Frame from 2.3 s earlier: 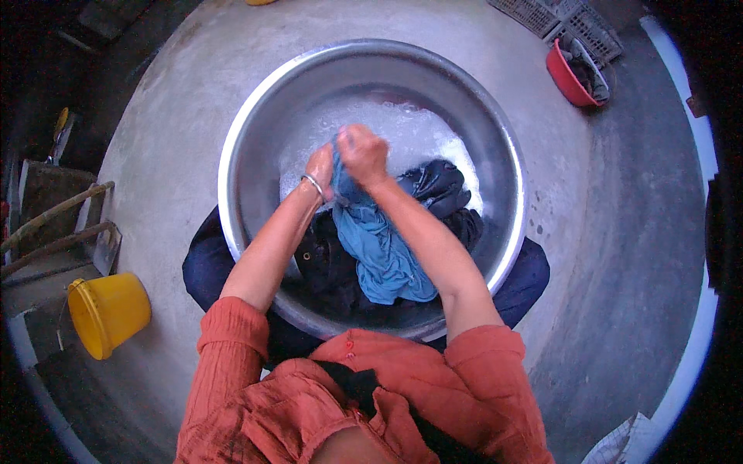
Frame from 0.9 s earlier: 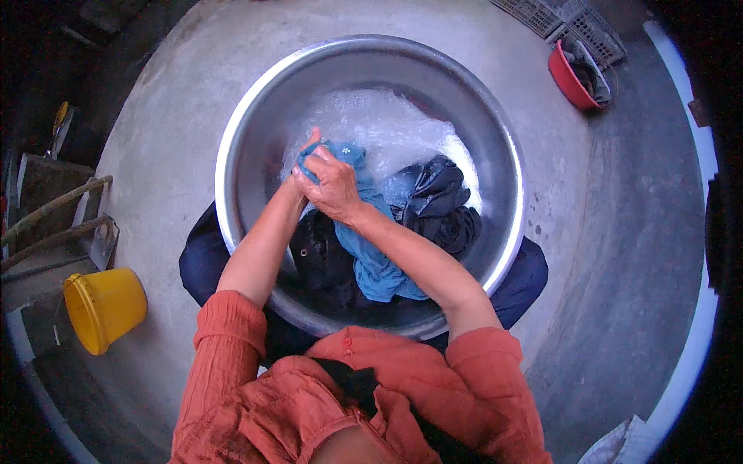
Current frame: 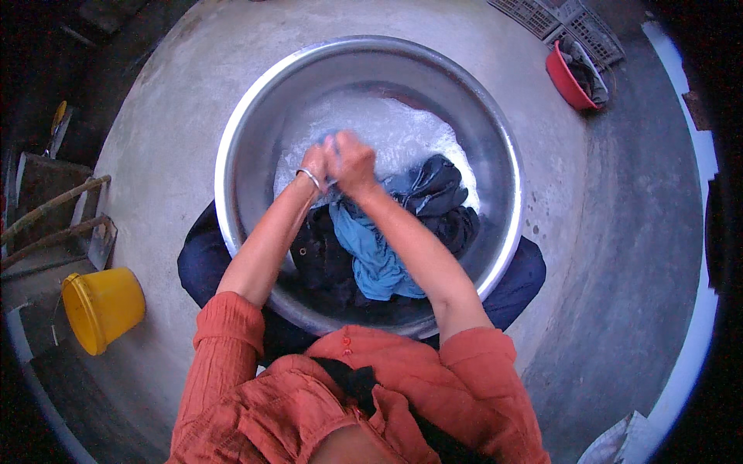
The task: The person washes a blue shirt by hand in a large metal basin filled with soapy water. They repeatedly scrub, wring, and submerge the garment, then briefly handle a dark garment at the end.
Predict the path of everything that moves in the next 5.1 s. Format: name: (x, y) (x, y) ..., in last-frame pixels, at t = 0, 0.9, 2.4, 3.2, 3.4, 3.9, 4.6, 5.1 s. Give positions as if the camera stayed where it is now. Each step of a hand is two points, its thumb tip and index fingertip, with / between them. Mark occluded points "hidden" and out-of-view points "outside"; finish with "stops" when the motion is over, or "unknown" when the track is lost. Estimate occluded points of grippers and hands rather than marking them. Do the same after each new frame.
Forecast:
blue shirt: (362, 238) (369, 212) (349, 201) (346, 194) (356, 197) (353, 186) (357, 180) (359, 204)
left hand: (320, 130)/(339, 145) (356, 148)/(350, 151) (316, 130)/(331, 146) (317, 126)/(337, 139) (313, 134)/(326, 150) (315, 128)/(335, 139) (314, 130)/(330, 139) (330, 137)/(342, 143)
right hand: (322, 143)/(332, 144) (388, 228)/(394, 214) (326, 156)/(333, 148) (338, 151)/(346, 138) (306, 165)/(312, 162) (350, 142)/(357, 128) (379, 128)/(393, 116) (329, 138)/(337, 137)

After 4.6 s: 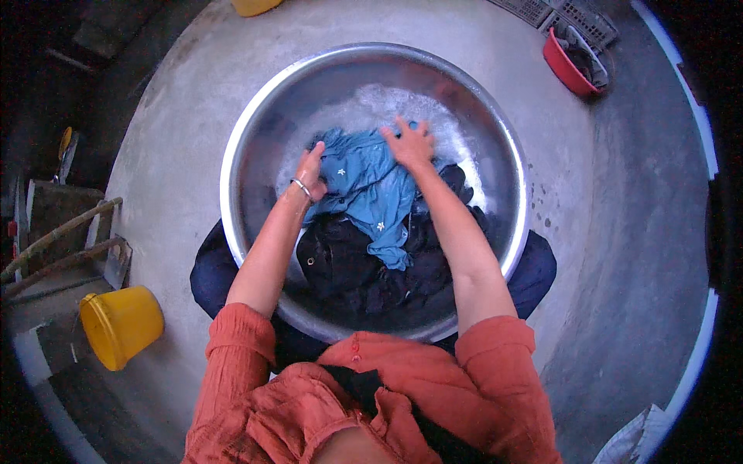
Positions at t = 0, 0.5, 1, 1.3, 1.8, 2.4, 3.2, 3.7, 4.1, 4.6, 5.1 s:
blue shirt: (366, 188) (367, 212) (363, 209) (364, 214) (364, 207) (367, 185) (371, 198) (372, 207) (386, 177) (369, 183) (364, 195)
left hand: (320, 142)/(336, 149) (335, 147)/(348, 153) (319, 143)/(339, 150) (339, 144)/(355, 153) (316, 140)/(343, 150) (325, 143)/(345, 152) (357, 179)/(346, 155) (360, 204)/(370, 194) (328, 153)/(336, 155) (332, 167)/(326, 145) (301, 143)/(325, 155)
right hand: (384, 136)/(397, 122) (333, 150)/(341, 148) (332, 163)/(340, 153) (335, 145)/(342, 147) (334, 161)/(341, 152) (387, 130)/(401, 120) (377, 142)/(382, 148) (408, 218)/(406, 204) (439, 115)/(447, 97) (411, 132)/(407, 128) (301, 185)/(309, 175)

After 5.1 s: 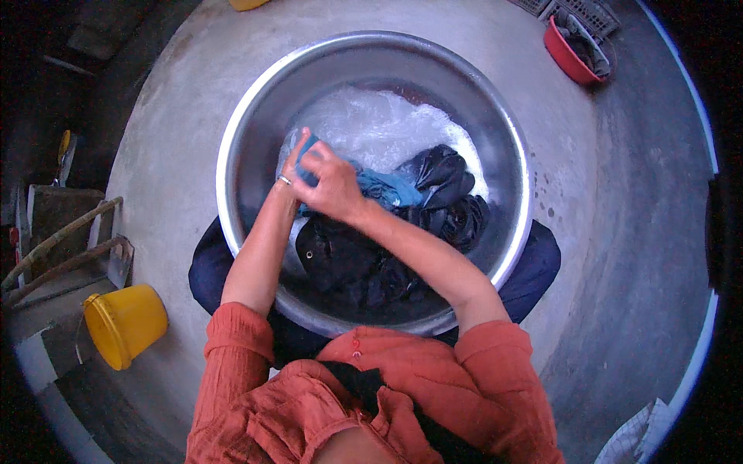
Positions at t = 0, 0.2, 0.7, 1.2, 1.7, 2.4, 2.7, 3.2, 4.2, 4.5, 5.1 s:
blue shirt: (366, 186) (350, 189) (349, 184) (355, 170) (349, 173) (326, 185) (329, 177) (354, 178) (319, 178) (306, 163) (303, 203)
black garment: (354, 255) (354, 255) (354, 255) (354, 255) (354, 255) (354, 255) (354, 255) (354, 255) (372, 256) (373, 255) (381, 229)
left hand: (301, 134)/(325, 146) (324, 136)/(341, 146) (318, 130)/(344, 141) (330, 133)/(349, 143) (318, 141)/(333, 149) (308, 129)/(332, 142) (329, 130)/(341, 144) (321, 125)/(350, 139) (318, 169)/(328, 127) (353, 200)/(369, 166) (331, 194)/(326, 172)
right hand: (301, 177)/(309, 165) (327, 146)/(332, 145) (344, 151)/(351, 143) (375, 117)/(387, 111) (299, 171)/(308, 169) (311, 165)/(320, 155) (323, 142)/(331, 145) (354, 142)/(364, 129) (387, 240)/(386, 215) (383, 236)/(383, 220) (446, 180)/(446, 181)

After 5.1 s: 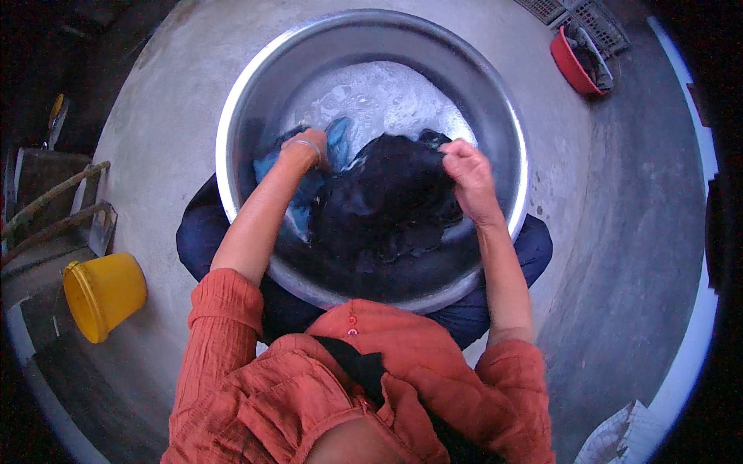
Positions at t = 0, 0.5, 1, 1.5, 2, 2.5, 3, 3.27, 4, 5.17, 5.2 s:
blue shirt: (296, 172) (315, 215) (338, 231) (359, 218) (359, 218) (359, 218) (359, 218) (359, 218) hidden hidden hidden
black garment: (381, 197) (386, 183) (436, 126) (374, 127) (375, 132) (373, 134) (365, 151) (369, 158) (350, 171) (346, 183) (346, 183)
left hand: (323, 166)/(321, 144) (328, 187)/(320, 179) (356, 216)/(368, 210) (376, 203)/(381, 185) (384, 171)/(392, 150) (350, 167)/(356, 147) (375, 227)/(358, 218) (363, 156)/(373, 125) (333, 223)/(329, 219) (290, 154)/(295, 146) (287, 151)/(294, 145)
right hand: (446, 157)/(446, 159) (383, 191)/(377, 164) (463, 103)/(469, 90) (417, 220)/(413, 203) (388, 263)/(389, 252) (439, 194)/(431, 189) (478, 75)/(479, 56) (421, 190)/(414, 172) (328, 151)/(350, 115) (478, 91)/(478, 86) (485, 96)/(489, 92)

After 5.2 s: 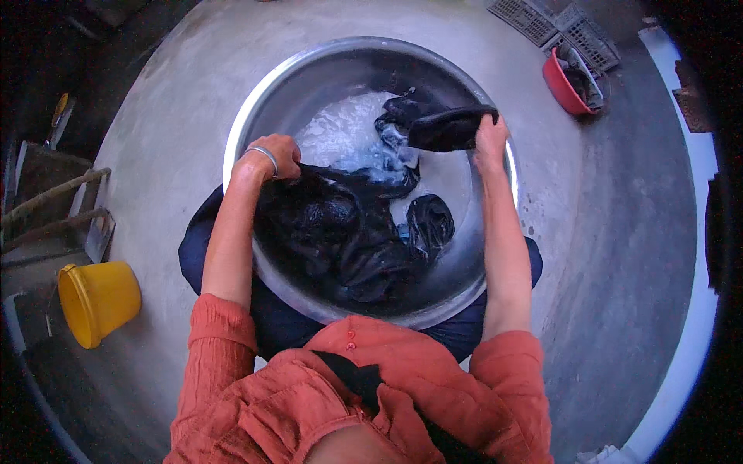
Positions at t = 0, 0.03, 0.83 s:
left hand: (293, 174)/(297, 166) (290, 172)/(296, 165) (350, 156)/(356, 137)
right hand: (472, 116)/(472, 111) (479, 120)/(482, 116) (343, 230)/(335, 227)

